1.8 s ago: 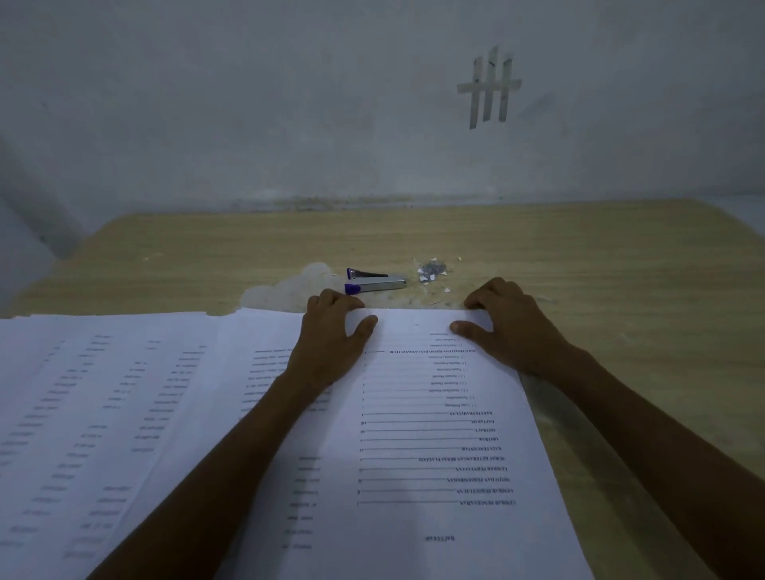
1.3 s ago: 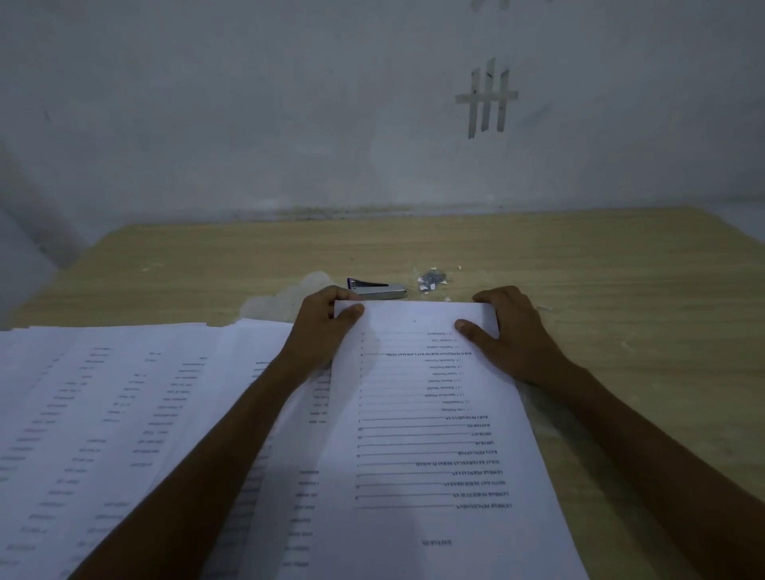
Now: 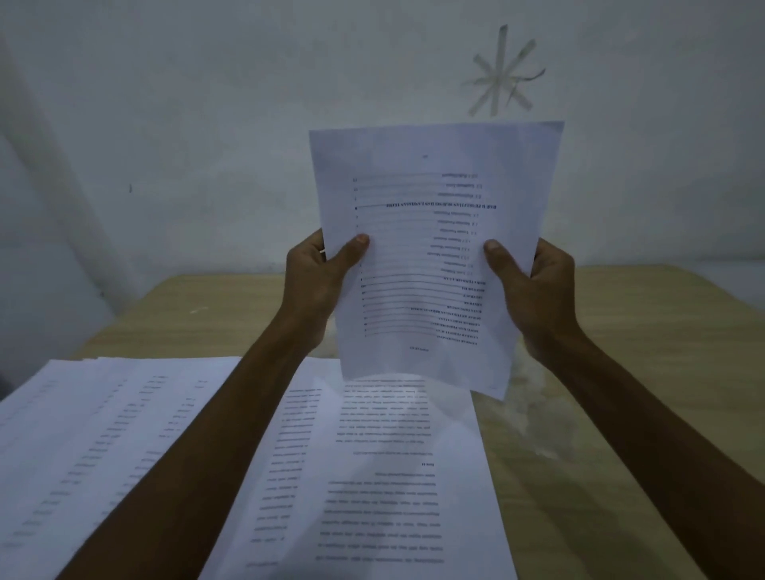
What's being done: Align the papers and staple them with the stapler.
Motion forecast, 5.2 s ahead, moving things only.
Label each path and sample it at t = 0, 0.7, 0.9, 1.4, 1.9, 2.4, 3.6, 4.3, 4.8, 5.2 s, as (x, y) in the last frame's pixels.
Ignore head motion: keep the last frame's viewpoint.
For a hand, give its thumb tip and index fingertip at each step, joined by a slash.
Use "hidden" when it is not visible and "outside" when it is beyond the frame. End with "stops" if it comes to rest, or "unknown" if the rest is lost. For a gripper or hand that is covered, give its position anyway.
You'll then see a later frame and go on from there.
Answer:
table-of-contents paper set: (430, 257) (431, 295) (434, 292) (422, 368) (408, 402) (411, 445) (409, 448) (408, 440) (411, 442) (413, 445)
purple and silver stapler: (391, 329) (391, 329) (391, 329) (391, 329) (391, 329) (391, 329) (380, 316) (373, 323) (374, 340) (370, 340)
left hand: (365, 236)/(363, 227) (372, 300)/(374, 291) (373, 301)/(376, 293) (363, 338)/(365, 332) (353, 364)/(353, 361) (351, 353)/(355, 353) (351, 356)/(356, 356) (354, 357)/(362, 363) (360, 357)/(367, 367) (361, 358)/(360, 375)
right hand: (489, 240)/(490, 229) (480, 297)/(480, 285) (480, 300)/(482, 294) (467, 342)/(458, 339) (465, 380)/(456, 372) (471, 426)/(458, 409) (374, 322)/(371, 314) (365, 340)/(348, 329) (359, 363)/(349, 350) (353, 359)/(351, 355)

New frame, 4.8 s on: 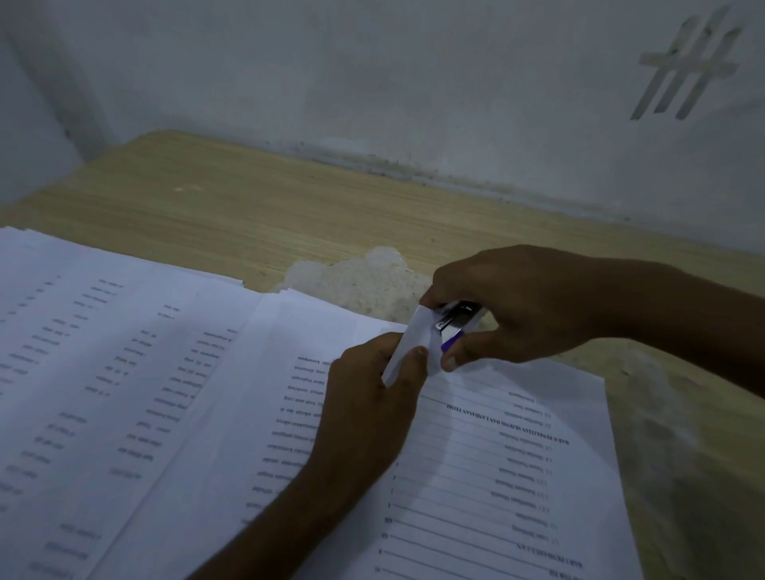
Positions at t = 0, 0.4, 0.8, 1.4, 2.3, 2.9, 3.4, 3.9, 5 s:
table-of-contents paper set: (490, 514) (490, 517) (489, 523) (489, 526) (494, 531) (493, 535) (494, 538) (491, 537) (509, 536)
purple and silver stapler: (459, 321) (452, 320) (451, 323) (447, 327) (460, 328) (460, 326) (458, 317) (492, 270) (647, 371)
small metal staple: hidden hidden hidden hidden hidden hidden hidden (427, 337) (442, 335)
left hand: (429, 346)/(436, 363) (426, 341)/(424, 377) (428, 340)/(431, 376) (424, 342)/(420, 390) (429, 341)/(433, 374) (425, 342)/(429, 370) (436, 342)/(425, 380) (424, 345)/(442, 352) (423, 341)/(432, 326)
right hand: (429, 360)/(406, 320) (419, 352)/(409, 331) (414, 354)/(408, 342) (409, 355)/(416, 344) (417, 365)/(404, 343) (431, 366)/(400, 344) (432, 341)/(403, 342) (451, 283)/(471, 301) (626, 398)/(609, 345)

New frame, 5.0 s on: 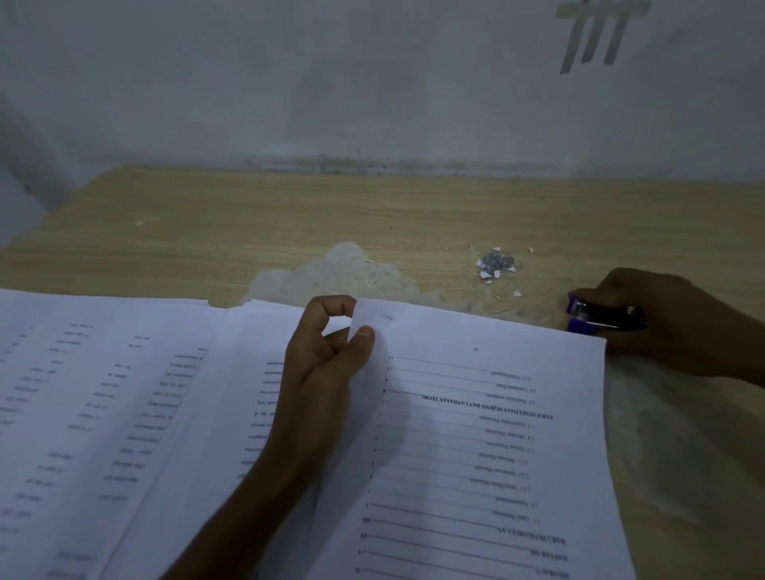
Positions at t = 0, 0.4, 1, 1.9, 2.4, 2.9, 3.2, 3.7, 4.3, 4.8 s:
table-of-contents paper set: (469, 490) (478, 486) (500, 489) (509, 481) (503, 482) (500, 479) (500, 483) (497, 487) (484, 480) (482, 470)
purple and silver stapler: (604, 316) (617, 330) stops
small metal staple: (387, 317) hidden hidden hidden (409, 328) (411, 329) (413, 331) (409, 327) hidden hidden
left hand: (370, 325)/(375, 310) (374, 326)/(375, 324) (407, 357)/(416, 347) (398, 339)/(396, 329) (389, 335)/(411, 327) (394, 334)/(413, 330) (402, 336)/(416, 324) (402, 337)/(408, 319) (391, 337)/(404, 333) (391, 337)/(404, 337)
right hand: (591, 345)/(569, 297) (613, 257)/(571, 228) (468, 339)/(468, 348) (458, 329)/(457, 313) (435, 334)/(432, 325) (416, 334)/(413, 324) (411, 333)/(410, 328) (409, 330)/(406, 332) (498, 250)/(502, 264) (519, 239)/(530, 254)

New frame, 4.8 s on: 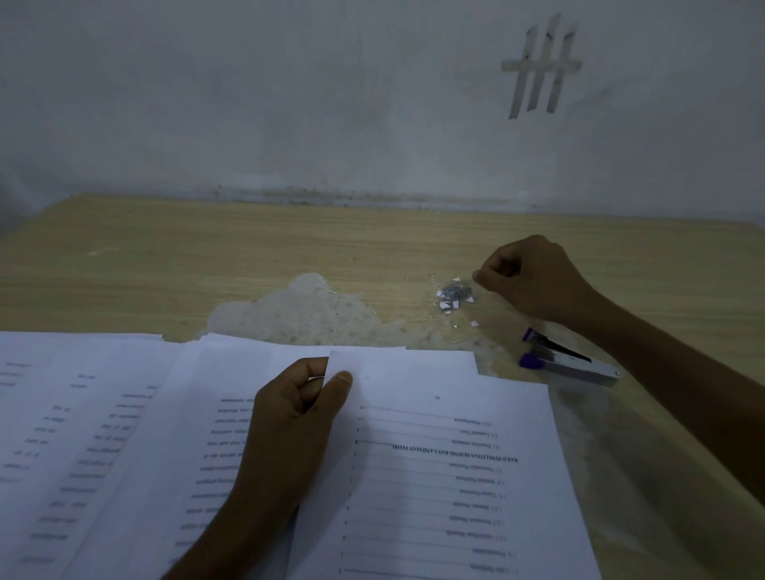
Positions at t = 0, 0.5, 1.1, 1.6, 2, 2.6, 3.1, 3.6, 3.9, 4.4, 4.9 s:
table-of-contents paper set: (436, 508) (438, 519) (441, 516) (431, 528) (431, 531) (427, 533) (425, 535) (436, 537) (438, 526) (462, 529) (462, 524)
purple and silver stapler: (568, 360) (571, 362) (459, 312) (379, 351) (367, 354) (368, 358) (372, 358) (455, 302) (502, 342) (495, 340) (495, 340)
left hand: (347, 372)/(361, 372) (349, 374)/(362, 368) (351, 373)/(364, 363) (354, 372)/(355, 360) (355, 374)/(348, 368) (354, 374)/(350, 370) (353, 373)/(348, 367) (346, 370)/(346, 354) (340, 370)/(344, 359) (354, 366)/(362, 361) (361, 351)/(379, 350)
right hand: (475, 272)/(486, 286) (534, 378)/(532, 336) (444, 341)/(416, 296) (362, 393)/(341, 347) (345, 400)/(339, 360) (339, 398)/(349, 368) (343, 404)/(339, 370) (434, 334)/(423, 301) (484, 365)/(468, 335) (450, 370)/(425, 312) (451, 348)/(445, 344)

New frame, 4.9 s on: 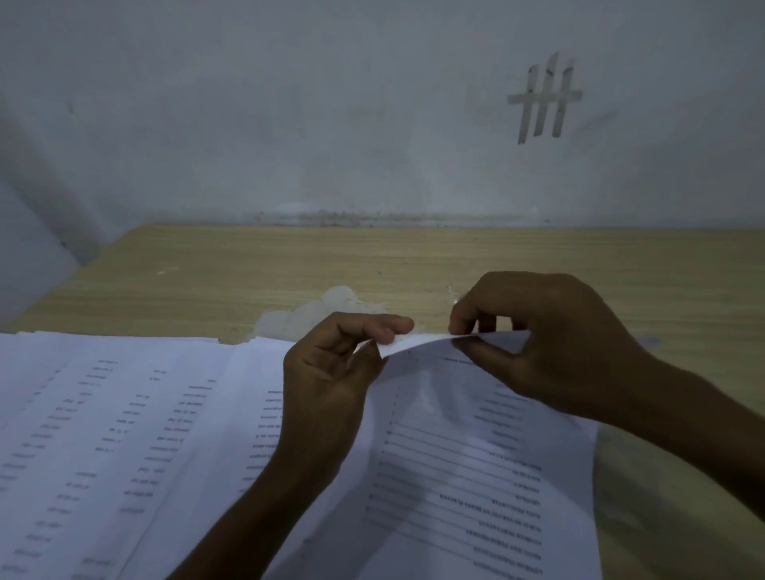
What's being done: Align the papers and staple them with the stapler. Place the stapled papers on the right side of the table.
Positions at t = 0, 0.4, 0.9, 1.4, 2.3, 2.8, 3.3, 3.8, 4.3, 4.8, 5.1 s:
table-of-contents paper set: (466, 478) (490, 471) (468, 448) (486, 406) (652, 338) outside outside (763, 304) (751, 293) stops
left hand: (384, 344)/(398, 338) (379, 366)/(395, 367) (354, 331)/(353, 324) (362, 306)/(374, 298) (542, 286)/(553, 271) (661, 286)/(669, 274) (724, 305)/(679, 265) (717, 287)/(673, 256) (710, 278)/(668, 250) (698, 270)/(647, 239) (632, 254)/(595, 229)
right hand: (458, 339)/(452, 335) (468, 339)/(469, 350) (480, 310)/(495, 283) (545, 330)/(522, 336) (721, 310)/(715, 285) outside outside outside outside outside (715, 264)/(714, 242)

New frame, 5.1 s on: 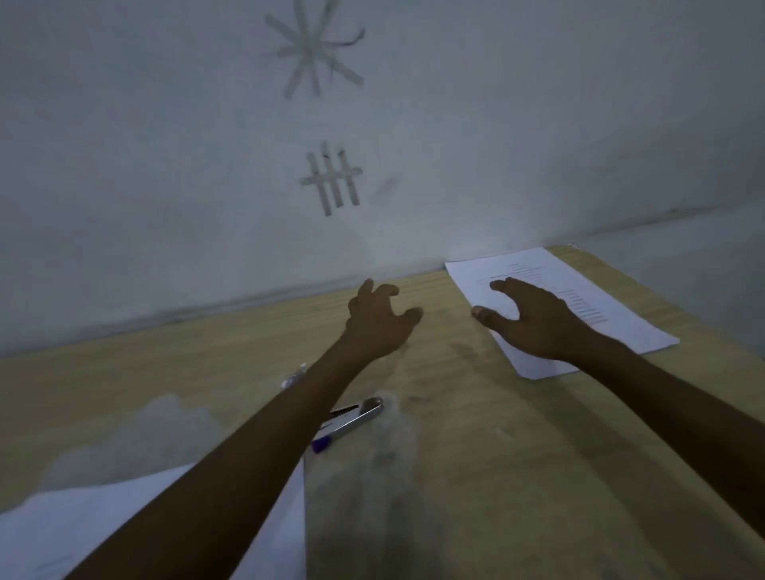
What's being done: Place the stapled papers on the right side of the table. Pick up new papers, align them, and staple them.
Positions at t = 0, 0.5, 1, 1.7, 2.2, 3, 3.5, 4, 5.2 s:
paper set with paragraph text: (273, 544) (273, 544) (308, 546) (299, 517) (285, 437) (281, 376) (299, 378) (313, 465) (321, 564)
left hand: (420, 305)/(396, 284) (177, 421)/(180, 404) (156, 527)/(135, 463) (91, 475)/(89, 450) (42, 436)/(71, 414) outside/(36, 473) (59, 515)/(90, 485) (78, 505)/(115, 468) (176, 476)/(188, 472)
right hand: (472, 305)/(489, 278) (250, 463)/(271, 405) (230, 512)/(267, 430) (243, 448)/(241, 419) (230, 423)/(235, 419) (208, 437)/(204, 409) (241, 459)/(227, 449) (274, 504)/(256, 492) (336, 441)/(322, 395)

